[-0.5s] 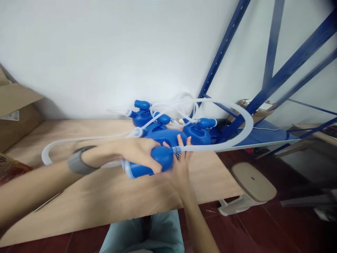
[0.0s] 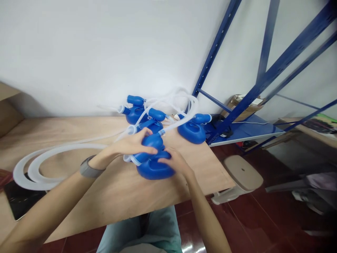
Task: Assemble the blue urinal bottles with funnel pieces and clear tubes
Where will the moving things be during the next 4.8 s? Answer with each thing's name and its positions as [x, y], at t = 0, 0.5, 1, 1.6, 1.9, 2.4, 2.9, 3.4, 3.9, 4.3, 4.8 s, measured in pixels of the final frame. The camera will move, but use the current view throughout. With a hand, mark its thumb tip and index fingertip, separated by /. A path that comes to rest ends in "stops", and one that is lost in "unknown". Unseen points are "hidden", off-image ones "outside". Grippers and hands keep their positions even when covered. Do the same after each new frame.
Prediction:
blue urinal bottle: [155, 167] [156, 151] stops
blue funnel piece: [151, 145] [144, 157] [138, 174] [150, 163] [147, 166] [156, 168] [152, 159] [132, 168] [134, 172] [134, 175] [136, 186]
clear corrugated tube with cap: [68, 146] [39, 175] [39, 175] [39, 175] [39, 175] [39, 175] [39, 175] [39, 175] [38, 172] [39, 174] [41, 174]
translucent lid with strap: [128, 158] hidden hidden [117, 175] [117, 175] [105, 163] stops
white plastic ring: hidden hidden hidden [139, 161] [134, 164] [122, 176] [111, 159] stops
left hand: [155, 151]/[154, 137] [152, 164]/[150, 143] [125, 159]/[131, 158] [119, 168]/[119, 168] [125, 167]/[124, 162] [124, 179]/[120, 188] [119, 165]/[121, 161] [133, 172]/[127, 160] [133, 179]/[127, 166] [134, 183]/[127, 170] [130, 201]/[130, 188]
right hand: [159, 157]/[160, 151] [149, 162]/[150, 143] [139, 178]/[147, 162] [152, 166]/[160, 154] [150, 169]/[155, 155] [160, 172]/[160, 157] [155, 166]/[160, 148] [164, 170]/[158, 169] [158, 162]/[157, 176] [158, 163]/[157, 174] [172, 155]/[164, 161]

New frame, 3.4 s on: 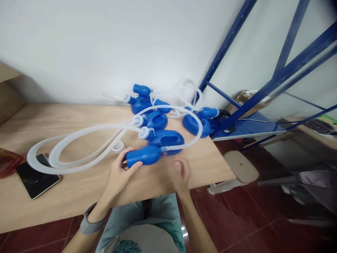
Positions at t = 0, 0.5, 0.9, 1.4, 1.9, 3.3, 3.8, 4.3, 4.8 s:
blue urinal bottle: [168, 141] [168, 141] [168, 141] [168, 141] [168, 141] [164, 146] [164, 145] [165, 148] [167, 148]
blue funnel piece: [144, 156] [147, 160] [149, 163] [150, 173] [136, 181] [95, 154] [114, 153] stops
clear corrugated tube with cap: [54, 156] [55, 155] [56, 157] [61, 157] [69, 159] [65, 129] [65, 129] [65, 132] [70, 132]
left hand: [142, 160]/[136, 149] [143, 167]/[135, 154] [144, 170]/[136, 158] [139, 186]/[140, 175] [127, 175]/[131, 190] [93, 162]/[91, 152] [115, 163]/[116, 154] [153, 135]/[151, 131] [150, 127]/[150, 133]
right hand: [172, 160]/[166, 159] [167, 152]/[165, 165] [166, 153]/[164, 164] [179, 146]/[172, 151] [170, 134]/[165, 148] [151, 133]/[155, 126] [151, 136]/[153, 135] [152, 140]/[155, 138] [150, 141]/[150, 132]

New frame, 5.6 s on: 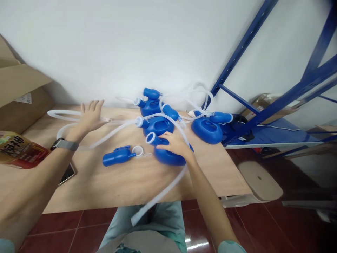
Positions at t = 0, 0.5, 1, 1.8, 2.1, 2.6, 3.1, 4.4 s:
blue urinal bottle: [172, 152] [173, 149] [173, 150] [178, 143] stops
blue funnel piece: [118, 156] [118, 156] [118, 156] [118, 165] [145, 170] [170, 164] [168, 170] [122, 149]
clear corrugated tube with cap: [58, 112] [78, 121] stops
white plastic ring: [151, 138] [152, 136] [154, 141] [114, 161] [144, 168] [155, 157] [155, 168] hidden
left hand: [114, 114]/[106, 105] [146, 134]/[143, 135] [157, 143]/[146, 146] [123, 173]/[118, 160] [143, 174]/[144, 170] [155, 160]/[158, 162] [164, 169]/[162, 154] [132, 158]/[130, 150]
right hand: [156, 146]/[157, 137] [158, 144]/[157, 136] [161, 148]/[158, 140] [154, 161]/[151, 146] [148, 184]/[152, 160] [169, 173]/[176, 158] [167, 178]/[172, 163] [146, 157]/[143, 156]

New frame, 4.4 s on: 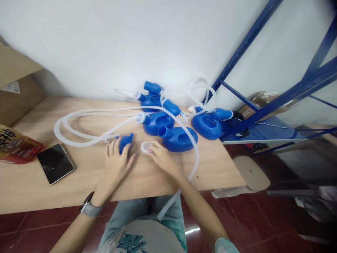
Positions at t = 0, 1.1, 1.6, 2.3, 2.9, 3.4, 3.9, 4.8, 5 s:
blue funnel piece: [124, 143] [124, 146] [124, 146] [124, 146] [126, 147] [133, 150] [140, 143] [151, 152] [153, 156]
translucent lid with strap: [147, 148] [147, 148] [147, 148] [147, 148] [147, 148] [151, 161] [178, 145] [171, 151] [176, 153]
white plastic ring: [146, 147] [164, 131] [165, 132] [167, 135] [164, 132] stops
white plastic ring: hidden [122, 158] [122, 158] [122, 158] [124, 159] [137, 163] [158, 144] hidden hidden
left hand: [134, 153]/[132, 145] [167, 133]/[166, 124] [170, 136]/[173, 127] [167, 125]/[173, 126] [139, 134]/[135, 127] [136, 146]/[126, 135] [142, 143]/[132, 139] [151, 151]/[140, 147] [156, 157]/[142, 151]
right hand: [148, 151]/[145, 151] [180, 139]/[183, 127] [179, 135]/[182, 128] [179, 136]/[182, 130] [181, 141]/[181, 137] [157, 155]/[155, 155] [181, 146]/[180, 147] [169, 149]/[168, 144] [177, 148]/[169, 141]

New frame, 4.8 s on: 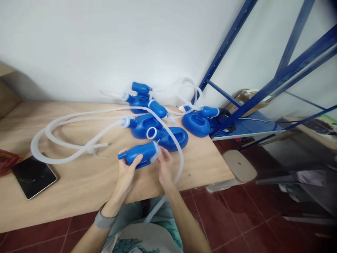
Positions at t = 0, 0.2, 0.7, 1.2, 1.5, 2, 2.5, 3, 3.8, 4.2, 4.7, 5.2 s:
blue funnel piece: [141, 155] [143, 158] [143, 161] [146, 162] [145, 159] [146, 163] [136, 151] [137, 154] [140, 155] [139, 155] [138, 157] [144, 161]
translucent lid with strap: [156, 152] [161, 154] [159, 163] [163, 169] [167, 153] [161, 160] [149, 143] [153, 145] [159, 147] [158, 145] [158, 145] [159, 159]
left hand: [140, 154]/[129, 150] [145, 159]/[131, 154] [143, 156]/[131, 156] [148, 160]/[131, 158] [154, 166]/[126, 158] [141, 153]/[141, 159] [127, 147]/[129, 152] [131, 152]/[125, 153] [139, 158]/[122, 157] [140, 158]/[122, 159] [141, 161]/[119, 158] [138, 156]/[134, 156]
right hand: [159, 150]/[158, 145] [166, 149]/[159, 141] [166, 161]/[148, 151] [169, 159]/[154, 156] [167, 147]/[156, 139] [153, 163]/[146, 152] [151, 167]/[152, 156] [157, 160]/[154, 160] [151, 165]/[153, 160] [152, 161]/[153, 155] [152, 166]/[150, 158] [156, 166]/[168, 153]

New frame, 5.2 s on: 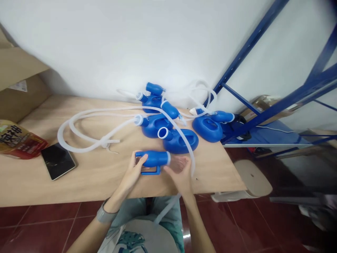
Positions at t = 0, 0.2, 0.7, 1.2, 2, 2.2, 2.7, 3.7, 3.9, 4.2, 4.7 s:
blue urinal bottle: [180, 141] [180, 141] [180, 141] [180, 141] [180, 141] [179, 141] [177, 141] [175, 143] [175, 143] [174, 143] [173, 146]
blue funnel piece: [154, 159] [155, 164] [164, 155] [165, 155] [160, 155] stops
clear corrugated tube with cap: [79, 115] [79, 115] [79, 115] [79, 115] [93, 127] [95, 128] [114, 133] [119, 132] [114, 132] [111, 131] [105, 136]
left hand: [149, 154]/[145, 153] [152, 157]/[150, 156] [147, 179]/[147, 177] unknown
right hand: [164, 165]/[177, 154] [153, 171]/[159, 152] [164, 158]/[167, 147] [162, 160]/[167, 145] [176, 145]/[174, 137] [185, 140]/[186, 130] [184, 136]/[187, 128] [180, 138]/[186, 133] [182, 137]/[186, 133] [184, 138]/[185, 134] [181, 140]/[184, 136]

